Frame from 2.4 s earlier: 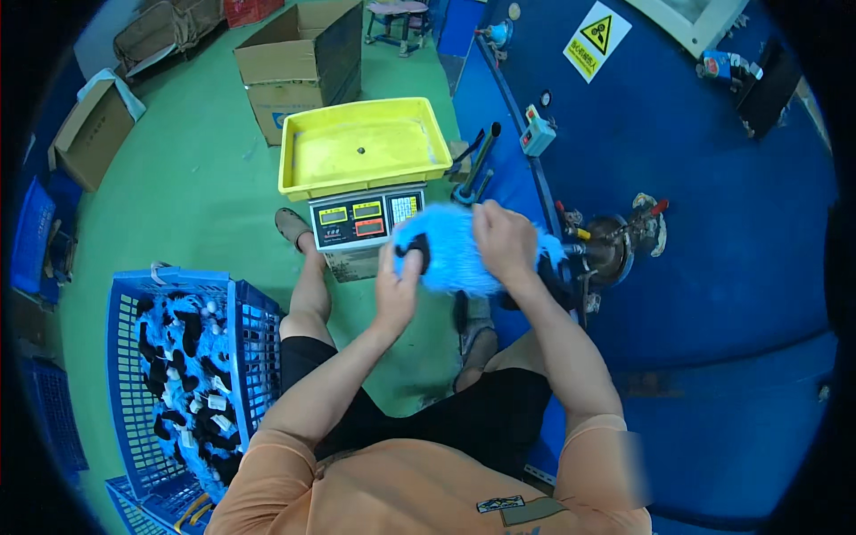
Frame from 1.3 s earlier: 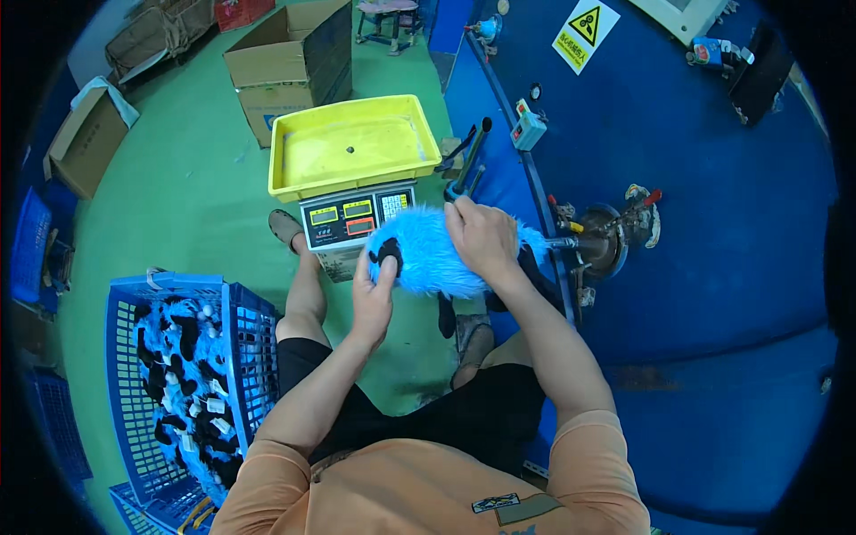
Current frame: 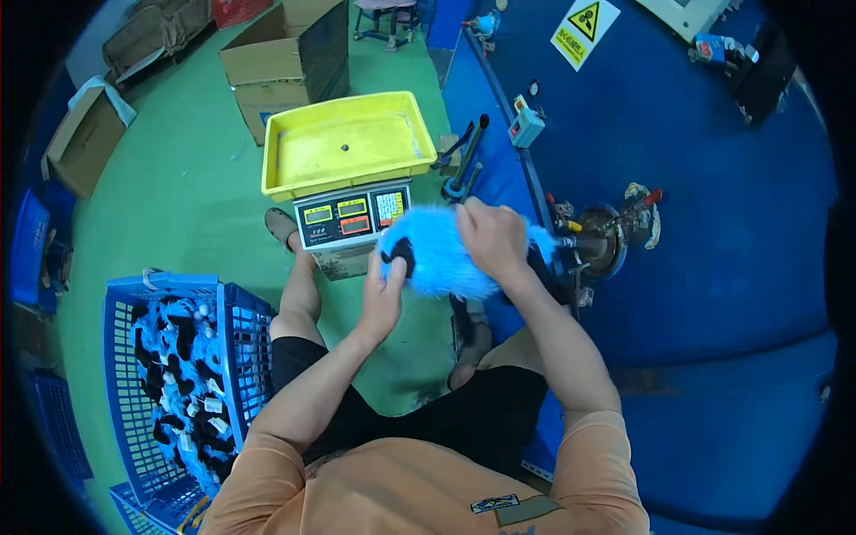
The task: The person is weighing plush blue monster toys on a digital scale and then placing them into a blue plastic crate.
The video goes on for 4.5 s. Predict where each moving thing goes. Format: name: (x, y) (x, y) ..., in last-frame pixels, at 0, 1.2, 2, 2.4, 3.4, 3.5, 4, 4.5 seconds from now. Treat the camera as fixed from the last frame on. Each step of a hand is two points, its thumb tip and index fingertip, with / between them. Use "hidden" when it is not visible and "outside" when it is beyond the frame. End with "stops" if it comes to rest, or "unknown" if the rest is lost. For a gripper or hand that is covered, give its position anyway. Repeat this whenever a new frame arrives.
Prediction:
blue furry plush monster with black limbs: (457, 251) (427, 244) (422, 240) (412, 237) (334, 184) (284, 124) (330, 151) (334, 148)
left hand: (433, 264)/(422, 227) (423, 265)/(412, 247) (435, 266)/(425, 249) (424, 263)/(411, 245) (320, 202)/(315, 202) (268, 149)/(282, 160) (316, 169)/(327, 173) (344, 311)/(348, 311)
right hand: (479, 206)/(490, 218) (440, 204)/(455, 218) (469, 215)/(481, 223) (464, 213)/(474, 222) (469, 202)/(468, 206) (467, 206)/(471, 210) (465, 208)/(475, 215) (465, 209)/(475, 217)

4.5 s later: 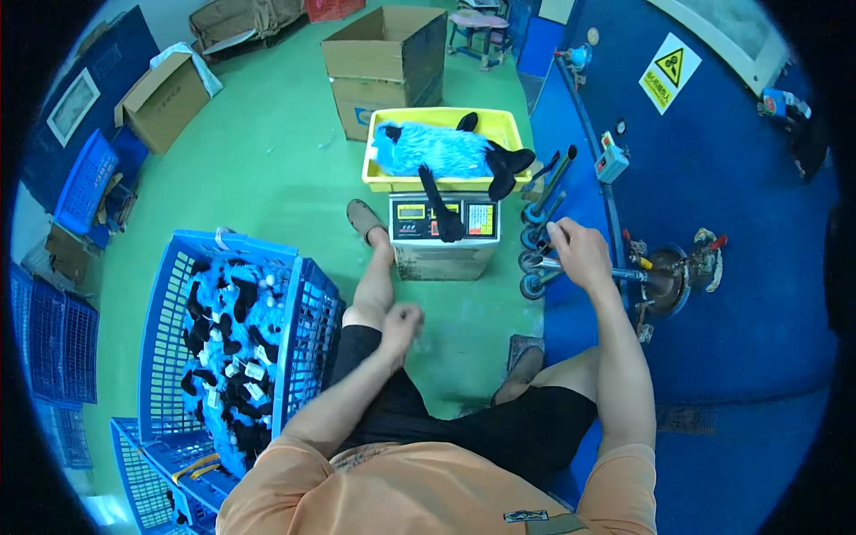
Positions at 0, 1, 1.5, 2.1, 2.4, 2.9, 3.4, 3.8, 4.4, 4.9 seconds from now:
blue furry plush monster with black limbs: (441, 151) (447, 136) (414, 239) (407, 268) (408, 268) (418, 276) (535, 265) (559, 265) (524, 263) (479, 243)
left hand: (418, 307)/(421, 308) (435, 156)/(442, 163) (375, 238)/(396, 240) (361, 272)/(387, 276) (365, 273)/(390, 280) (396, 283)/(414, 288) (540, 278)/(536, 287) (577, 279)/(570, 289) (538, 285)/(531, 298) (478, 267)/(474, 284)
right hand: (554, 230)/(561, 239) (556, 213)/(560, 223) (486, 260)/(482, 259) (496, 281)/(493, 284) (470, 280)/(472, 278) (480, 279)/(482, 263) (626, 268)/(637, 252) (618, 230)/(616, 233) (582, 219)/(580, 230) (565, 226)/(562, 221)

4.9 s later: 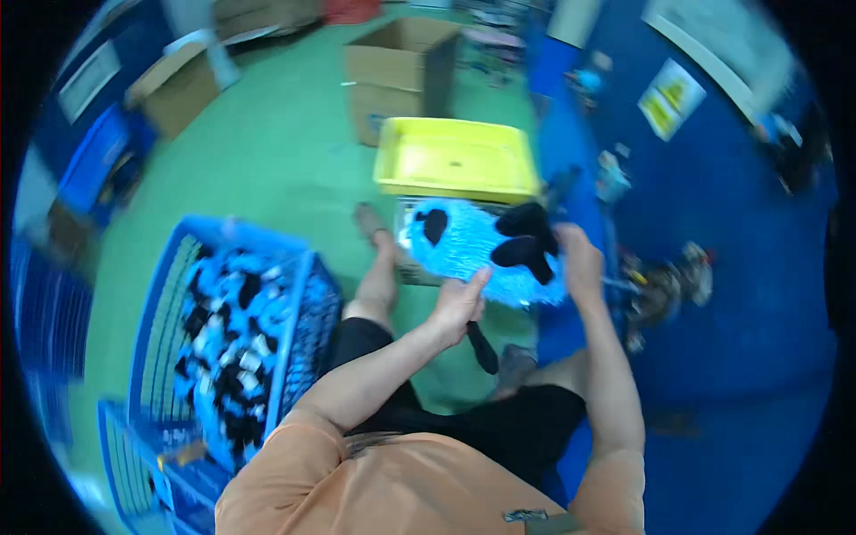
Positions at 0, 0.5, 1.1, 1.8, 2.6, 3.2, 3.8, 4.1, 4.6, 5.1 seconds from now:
blue furry plush monster with black limbs: (484, 250) (110, 352) hidden hidden hidden hidden hidden hidden hidden hidden
blue furry plush monster with black limbs: hidden hidden hidden (278, 311) (322, 255) (562, 283) (559, 254) (552, 258) (591, 266) (583, 265)
left hand: (482, 270)/(477, 287) (117, 369)/(131, 365) (258, 345)/(259, 351) (277, 317)/(264, 306) (241, 215)/(272, 192) (477, 247)/(493, 249) (522, 293)/(524, 276) (511, 288)/(514, 275) (510, 283)/(515, 272) (510, 278)/(513, 259)
right hand: (565, 238)/(563, 235) (579, 236)/(583, 230) (586, 240)/(590, 232) (579, 244)/(576, 260) (407, 301)/(397, 290) (634, 296)/(639, 285) (556, 258)/(563, 252) (547, 251)/(566, 243) (586, 259)/(605, 247) (524, 274)/(534, 260)

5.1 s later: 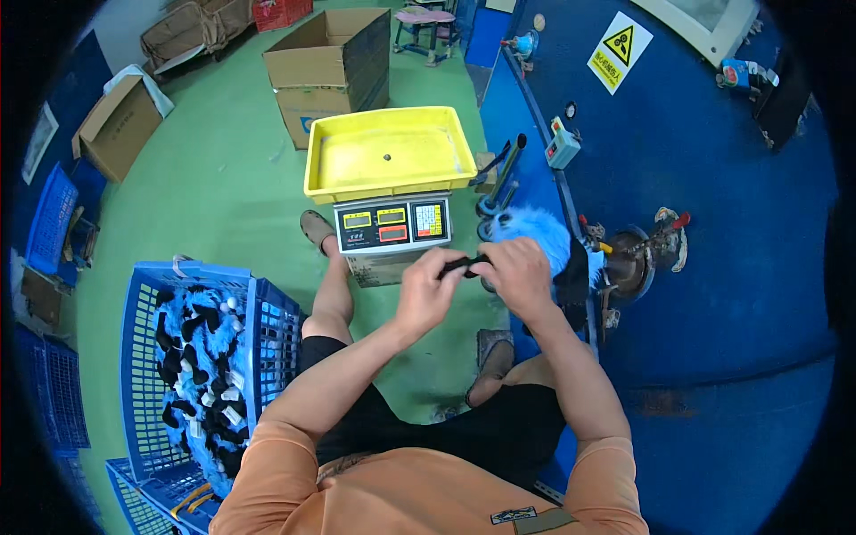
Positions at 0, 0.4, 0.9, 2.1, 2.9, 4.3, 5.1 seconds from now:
blue furry plush monster with black limbs: (538, 247) (573, 253) (547, 261) (570, 266) (563, 265) (505, 272) (532, 268)
left hand: (457, 274)/(458, 254) (480, 259)/(484, 256) (463, 263)/(464, 261) (494, 275)/(494, 270) (475, 258)/(475, 256) (458, 293)/(460, 264) (502, 299)/(496, 298)
right hand: (473, 267)/(482, 250) (545, 256)/(552, 254) (500, 266)/(504, 255) (536, 263)/(538, 253) (523, 264)/(526, 254) (518, 249)/(526, 247) (481, 240)/(485, 243)

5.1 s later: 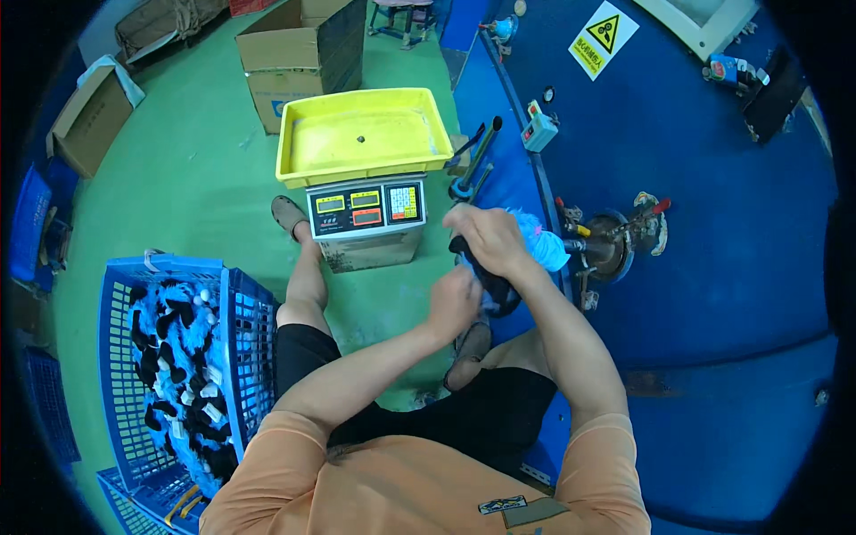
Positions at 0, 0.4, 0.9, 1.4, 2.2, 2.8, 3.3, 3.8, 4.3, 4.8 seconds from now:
blue furry plush monster with black limbs: (511, 250) (559, 249) (546, 250) (510, 252) (504, 239) (490, 245) (492, 255) (490, 259) (465, 242) (510, 240)
left hand: (480, 282)/(474, 281) (466, 269)/(469, 263) (447, 240)/(452, 243) (389, 246)/(397, 246) (472, 239)/(457, 222) (449, 242)/(448, 235) (447, 267)/(442, 248) (438, 268)/(438, 258) (430, 251)/(416, 218) (470, 232)/(459, 207)
right hand: (459, 222)/(462, 226) (524, 251)/(534, 237) (499, 251)/(511, 235) (456, 252)/(475, 237) (518, 199)/(533, 217) (492, 242)/(496, 220) (487, 241)/(490, 228) (483, 240)/(492, 232) (461, 221)/(475, 219) (520, 211)/(528, 227)

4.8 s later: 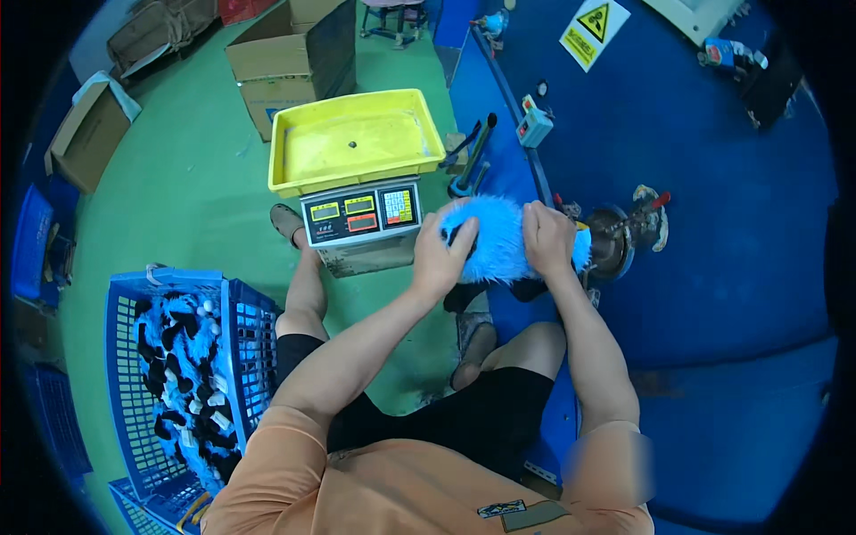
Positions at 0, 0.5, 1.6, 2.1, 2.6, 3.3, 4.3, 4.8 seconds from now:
blue furry plush monster with black limbs: (506, 241) (456, 246) (501, 248) (490, 248) (506, 245) (480, 246) (430, 242) (445, 229)
left hand: (464, 235)/(452, 209) (422, 251)/(403, 227) (459, 267)/(446, 232) (442, 272)/(428, 243) (445, 260)/(425, 237) (430, 270)/(404, 238) (436, 266)/(427, 251) (453, 263)/(446, 257)
right hand: (515, 211)/(524, 227) (478, 210)/(490, 222) (517, 208)/(528, 225) (512, 209)/(522, 225) (515, 209)/(525, 223) (500, 208)/(513, 223) (461, 212)/(473, 222) (490, 214)/(501, 228)

